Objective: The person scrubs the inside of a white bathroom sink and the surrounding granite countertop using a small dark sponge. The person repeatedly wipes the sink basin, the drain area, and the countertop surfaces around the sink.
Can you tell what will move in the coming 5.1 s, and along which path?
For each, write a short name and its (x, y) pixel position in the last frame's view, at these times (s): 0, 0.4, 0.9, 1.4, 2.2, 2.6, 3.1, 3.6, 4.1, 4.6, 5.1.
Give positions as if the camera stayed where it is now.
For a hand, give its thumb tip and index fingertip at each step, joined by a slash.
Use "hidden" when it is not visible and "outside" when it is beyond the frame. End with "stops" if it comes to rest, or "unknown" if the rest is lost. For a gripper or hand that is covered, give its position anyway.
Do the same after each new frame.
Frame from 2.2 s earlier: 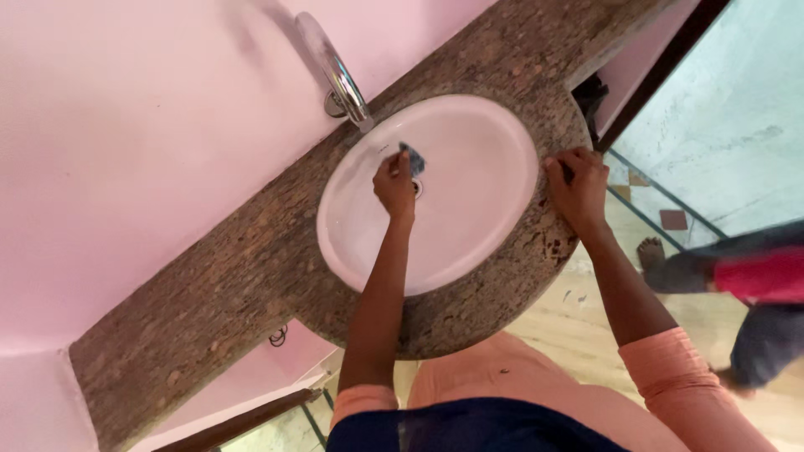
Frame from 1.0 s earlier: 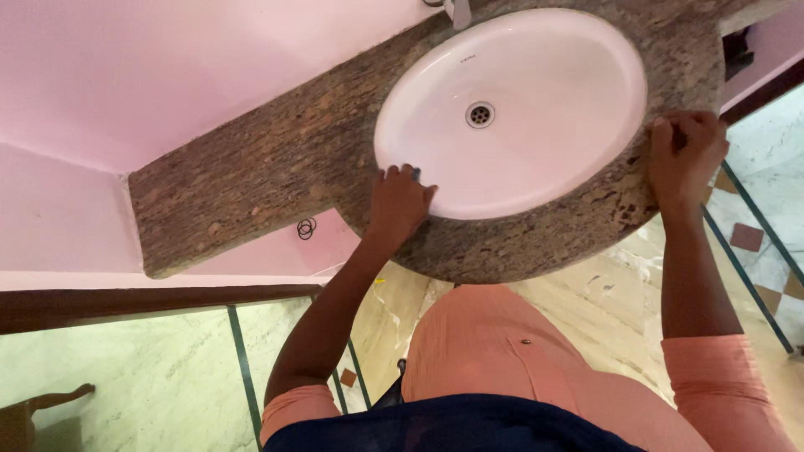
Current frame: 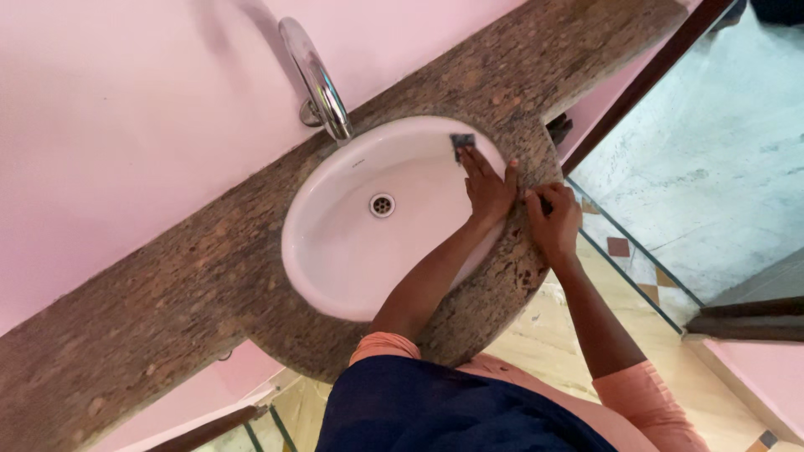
small dark scrub sponge: (462, 144) (498, 168) (406, 277) (458, 172) (454, 197) (362, 186) (319, 253) (323, 256) (323, 203) (300, 250) (358, 159)
left hand: (515, 164)/(469, 149) (519, 197)/(504, 173) (418, 285)/(401, 289) (485, 190)/(461, 170) (465, 222)/(456, 199) (386, 209)/(367, 188) (286, 242)/(273, 219) (257, 245)/(251, 232) (261, 249)/(249, 231) (263, 251)/(255, 233) (259, 242)/(252, 225)
right hand: (531, 192)/(534, 192) (533, 191)/(534, 192) (541, 192)/(540, 193) (531, 202)/(535, 206) (539, 188)/(541, 193) (545, 180)/(539, 184) (414, 214)/(411, 202) (345, 255)/(344, 245) (342, 212)/(344, 197) (343, 201)/(340, 194) (389, 178)/(378, 164)

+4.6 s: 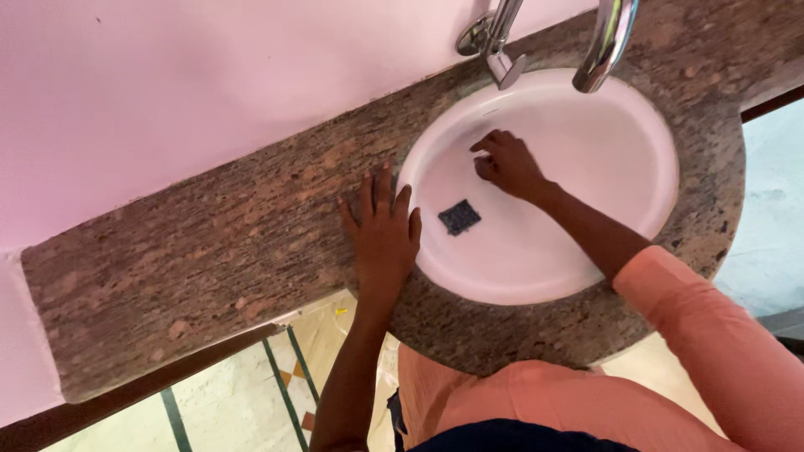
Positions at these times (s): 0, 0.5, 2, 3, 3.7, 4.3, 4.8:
small dark scrub sponge: (459, 217) (525, 119) (515, 144) (528, 139) (503, 169) (468, 159) (466, 167)
left hand: (416, 212)/(404, 188) (417, 201)/(406, 180) (419, 220)/(412, 203) (421, 218)/(414, 196) stops
right hand: (480, 163)/(477, 153) (528, 143)/(517, 124) (500, 168)/(492, 140) (522, 172)/(517, 151) (512, 191)/(490, 170) (482, 182)/(455, 163) (475, 185)/(450, 166)

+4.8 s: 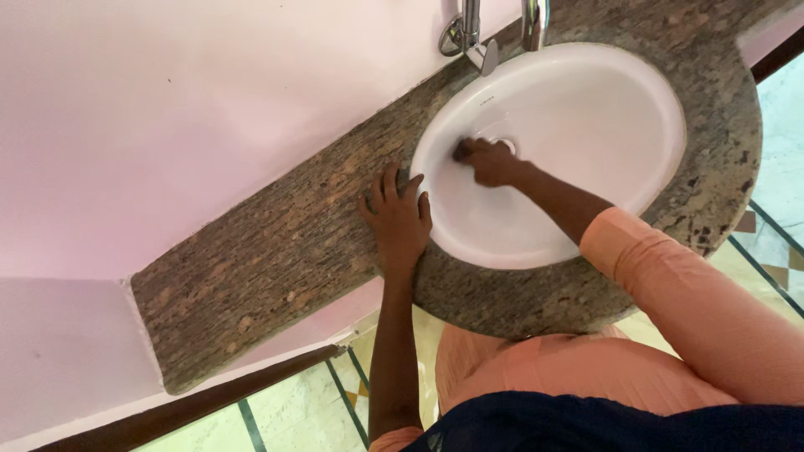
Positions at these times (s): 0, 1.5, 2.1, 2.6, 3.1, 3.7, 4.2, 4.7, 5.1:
small dark scrub sponge: (465, 151) (461, 156) (540, 113) (567, 126) (471, 232) (455, 171) (569, 128) (428, 181) (619, 23)
left hand: (424, 195)/(418, 178) (425, 193)/(420, 176) (425, 197)/(422, 184) (426, 200)/(421, 187) (428, 202)/(423, 190) (426, 194)/(423, 181) (427, 200)/(421, 183) (428, 189)/(408, 167) (424, 187)/(404, 163)
right hand: (482, 171)/(457, 157) (467, 168)/(473, 167) (537, 141)/(541, 141) (532, 150)/(535, 140) (490, 226)/(482, 202) (446, 205)/(446, 169) (559, 188)/(554, 142) (442, 241)/(429, 202) (567, 70)/(597, 27)

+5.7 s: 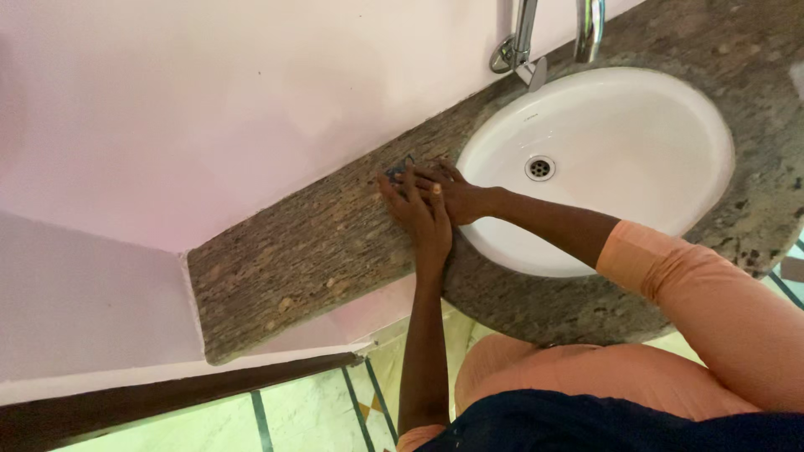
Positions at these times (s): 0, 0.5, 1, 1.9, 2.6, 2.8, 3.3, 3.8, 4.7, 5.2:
small dark scrub sponge: (400, 171) (513, 85) (407, 220) hidden hidden hidden (645, 246) (799, 252) (564, 267) (748, 114)
left hand: (434, 183)/(405, 162) (420, 186)/(403, 161) (405, 216)/(384, 197) (456, 161)/(414, 141) (622, 228)/(580, 195) (599, 227)/(560, 202) (734, 274)/(715, 227) outside (483, 204)/(452, 160) (467, 197)/(437, 167)
right hand: (426, 216)/(403, 183) (493, 120)/(507, 88) (441, 277)/(416, 242) (601, 267)/(594, 252) (639, 202)/(615, 196) (610, 228)/(590, 220) (663, 258)/(655, 260) outside (581, 272)/(570, 267) (684, 144)/(729, 141)

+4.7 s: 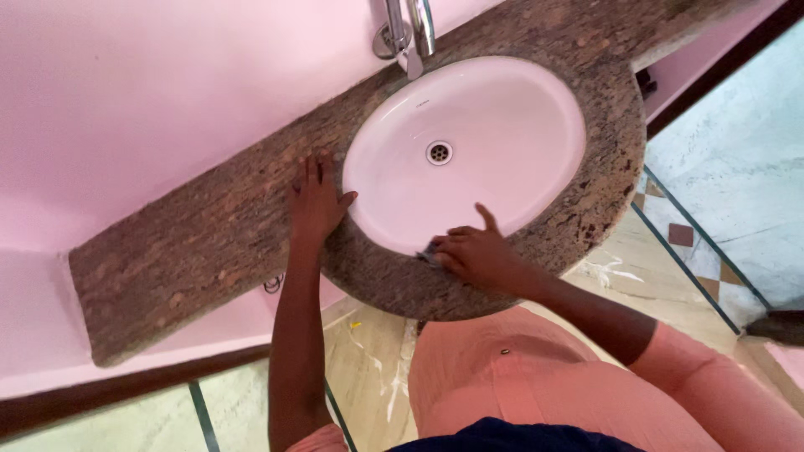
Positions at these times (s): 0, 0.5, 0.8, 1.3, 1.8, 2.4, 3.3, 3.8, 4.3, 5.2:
small dark scrub sponge: (430, 254) (593, 112) (496, 131) (345, 160) (584, 110) (382, 150) (417, 121) (473, 105) (495, 221) (528, 188)
left hand: (359, 194)/(328, 150) (343, 187)/(315, 156) (336, 184)/(314, 156) (342, 179)/(321, 154) (343, 185)/(325, 161) (336, 179)/(317, 154) (338, 183)/(321, 157) (334, 187)/(318, 164) (327, 181)/(311, 158) (326, 185)/(307, 159)
right hand: (440, 258)/(438, 253) (543, 139)/(582, 137) (510, 89)/(526, 82) (379, 186)/(357, 167) (559, 144)/(574, 134) (384, 163)/(382, 152) (421, 167)/(415, 126) (446, 153)/(470, 104) (483, 219)/(500, 221) (539, 203)/(533, 194)

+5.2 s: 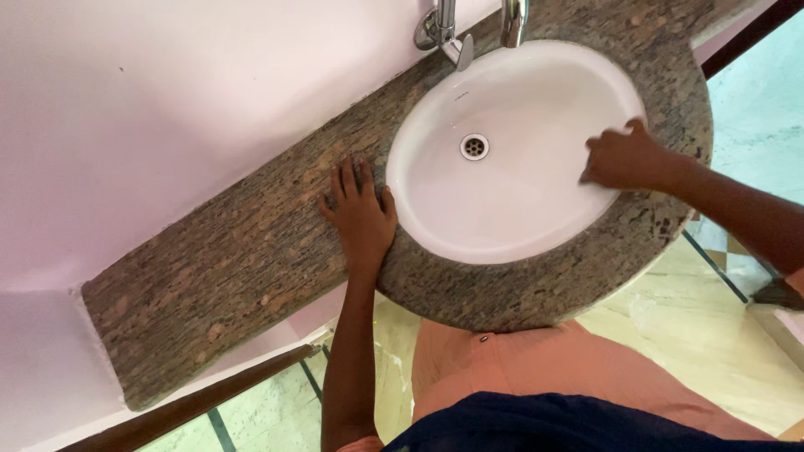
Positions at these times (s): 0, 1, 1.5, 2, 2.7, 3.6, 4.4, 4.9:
small dark scrub sponge: (587, 175) (434, 144) (487, 109) (531, 138) (472, 121) (518, 134) (541, 125) (511, 232)
left hand: (386, 188)/(362, 162) (387, 187)/(365, 161) (390, 181)/(368, 158) (392, 180)/(370, 156) (389, 182)/(368, 159) (391, 190)/(369, 166) (393, 182)/(372, 157) (401, 179)/(379, 153)
right hand: (601, 189)/(590, 179) (417, 165)/(431, 132) (448, 125)/(484, 106) (504, 159)/(522, 148) (473, 149)/(469, 124) (503, 165)/(508, 145) (509, 158)/(524, 129) (521, 235)/(514, 231)

